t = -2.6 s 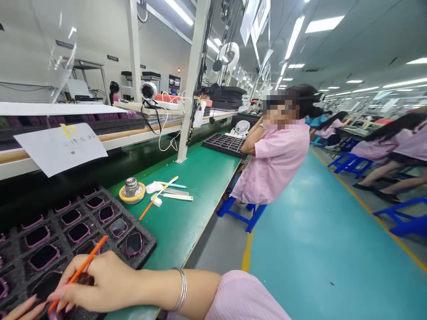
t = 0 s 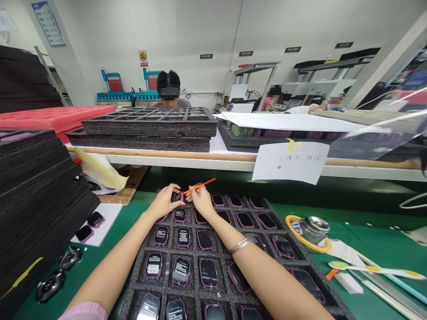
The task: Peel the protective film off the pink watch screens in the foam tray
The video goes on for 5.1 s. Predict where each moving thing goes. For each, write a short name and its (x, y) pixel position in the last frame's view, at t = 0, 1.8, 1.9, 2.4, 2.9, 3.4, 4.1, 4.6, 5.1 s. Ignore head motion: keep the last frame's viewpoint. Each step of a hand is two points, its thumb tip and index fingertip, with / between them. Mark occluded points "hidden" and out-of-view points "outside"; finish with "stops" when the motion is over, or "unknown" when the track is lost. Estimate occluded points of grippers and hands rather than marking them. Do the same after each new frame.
orange plastic stick: (199, 186) (178, 180) (179, 181) (183, 185) (182, 185) (191, 184) (185, 201) (191, 197) (206, 201)
pink watch: (176, 196) (161, 191) (162, 192) (161, 197) (161, 197) (166, 197) stops
pink watch: (162, 212) (162, 212) (162, 212) (162, 212) (162, 212) (161, 221) (157, 214) (158, 214) hidden
left hand: (184, 204)/(181, 190) (172, 192)/(165, 185) (173, 196)/(166, 186) (169, 202)/(164, 189) (169, 201)/(166, 190) (173, 223)/(171, 220) (165, 220)/(162, 202) (168, 218)/(168, 209) (184, 222)/(185, 214)
right hand: (186, 187)/(186, 185) (168, 181)/(170, 180) (167, 183)/(168, 182) (168, 188)/(169, 186) (168, 189)/(169, 187) (175, 187)/(175, 185) (169, 203)/(168, 202) (175, 198)/(174, 198) (189, 200)/(187, 199)

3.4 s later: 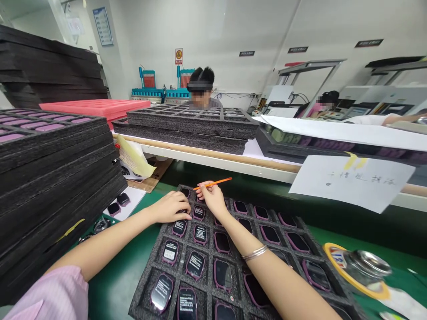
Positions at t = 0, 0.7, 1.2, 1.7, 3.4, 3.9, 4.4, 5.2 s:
orange plastic stick: (213, 183) (205, 198) (212, 196) (227, 203) hidden hidden (232, 211) (230, 218)
left hand: (191, 216)/(189, 213) (183, 211)/(183, 195) (187, 211)/(187, 202) (202, 218)/(203, 211) unknown
right hand: (197, 183)/(196, 181) (189, 197)/(188, 196) (196, 194)/(194, 193) (209, 198)/(207, 197) unknown

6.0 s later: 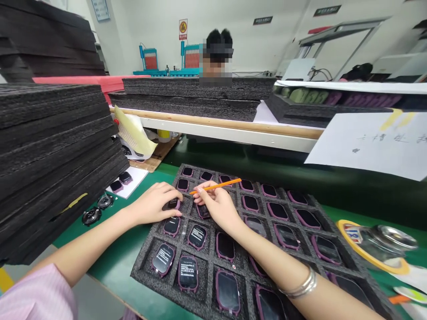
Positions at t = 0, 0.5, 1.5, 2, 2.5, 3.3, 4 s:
orange plastic stick: (216, 187) (204, 188) (211, 210) (203, 216) (231, 215) (244, 227) (235, 229)
pink watch: (174, 204) (176, 204) (183, 182) stops
pink watch: (197, 236) (197, 236) (197, 236) (197, 236) (197, 236) (191, 231) (190, 230)
left hand: (183, 213)/(182, 203) (182, 212)/(180, 197) (172, 232)/(174, 223) (173, 237)/(171, 209) (187, 248)/(188, 228) (198, 248)/(200, 235) (198, 249)/(197, 223)
right hand: (196, 186)/(198, 191) (185, 187)/(189, 193) (188, 208)/(190, 208) (178, 216)/(183, 219) (200, 214)/(203, 215) (217, 221)/(218, 226) (208, 224)/(211, 229)

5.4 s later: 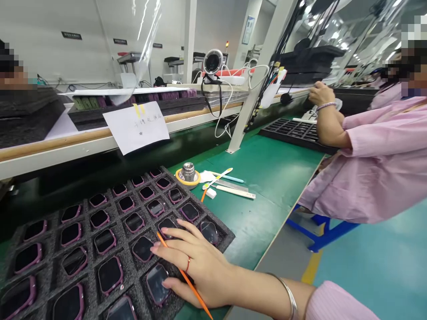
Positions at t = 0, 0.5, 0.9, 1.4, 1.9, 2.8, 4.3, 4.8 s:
black foam tray of watches: (113, 244) (99, 264) (117, 261) (117, 261) (117, 261) (117, 261) (117, 261) (101, 270)
orange plastic stick: (185, 276) (149, 287) (31, 311) outside outside (94, 291) (220, 236) (211, 232)
pink watch: (68, 305) (68, 305) (68, 305) (68, 305) outside outside outside outside
right hand: (164, 288)/(154, 252) (126, 277)/(111, 265) outside outside outside outside (206, 226)/(193, 223) (190, 204)/(181, 206)

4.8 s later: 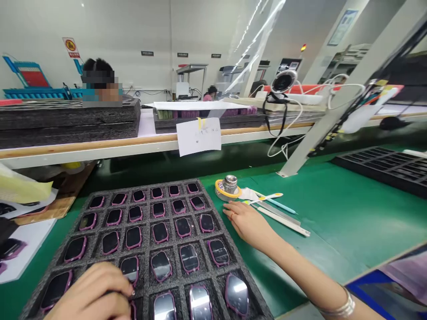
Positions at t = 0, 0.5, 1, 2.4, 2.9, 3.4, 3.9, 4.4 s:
black foam tray of watches: (156, 233) (148, 235) (142, 207) (137, 213) stops
orange plastic stick: (251, 241) (245, 234) stops
stack of pink watches: hidden hidden hidden (167, 223) (161, 240) (148, 267) (156, 272) (157, 271)
right hand: (228, 211)/(218, 209) (181, 211)/(178, 195) (172, 183)/(172, 175) (172, 227)/(168, 211) (167, 237)/(166, 217) (153, 277)/(144, 244) (152, 284)/(145, 234) (150, 285)/(146, 237)

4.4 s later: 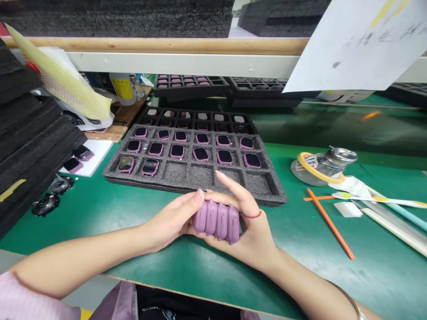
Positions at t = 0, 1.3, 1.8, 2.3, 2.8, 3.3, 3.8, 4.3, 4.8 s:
stack of pink watches: (216, 220) (207, 228) (214, 236) (217, 229) (219, 230) (214, 233) (208, 232) (209, 239) (208, 228)
left hand: (208, 188)/(220, 206) (232, 262)/(229, 218) (231, 263)/(242, 213) (234, 268)/(230, 217) (220, 238)/(224, 215) (227, 246)/(223, 209) (237, 262)/(223, 210) (225, 256)/(228, 222) (233, 249)/(223, 203)
right hand: (199, 228)/(211, 180) (247, 215)/(219, 171) (192, 253)/(210, 173) (194, 242)/(204, 193) (196, 243)/(213, 186) (194, 241)/(209, 191) (194, 270)/(221, 192) (230, 219)/(202, 182) (193, 237)/(214, 178)

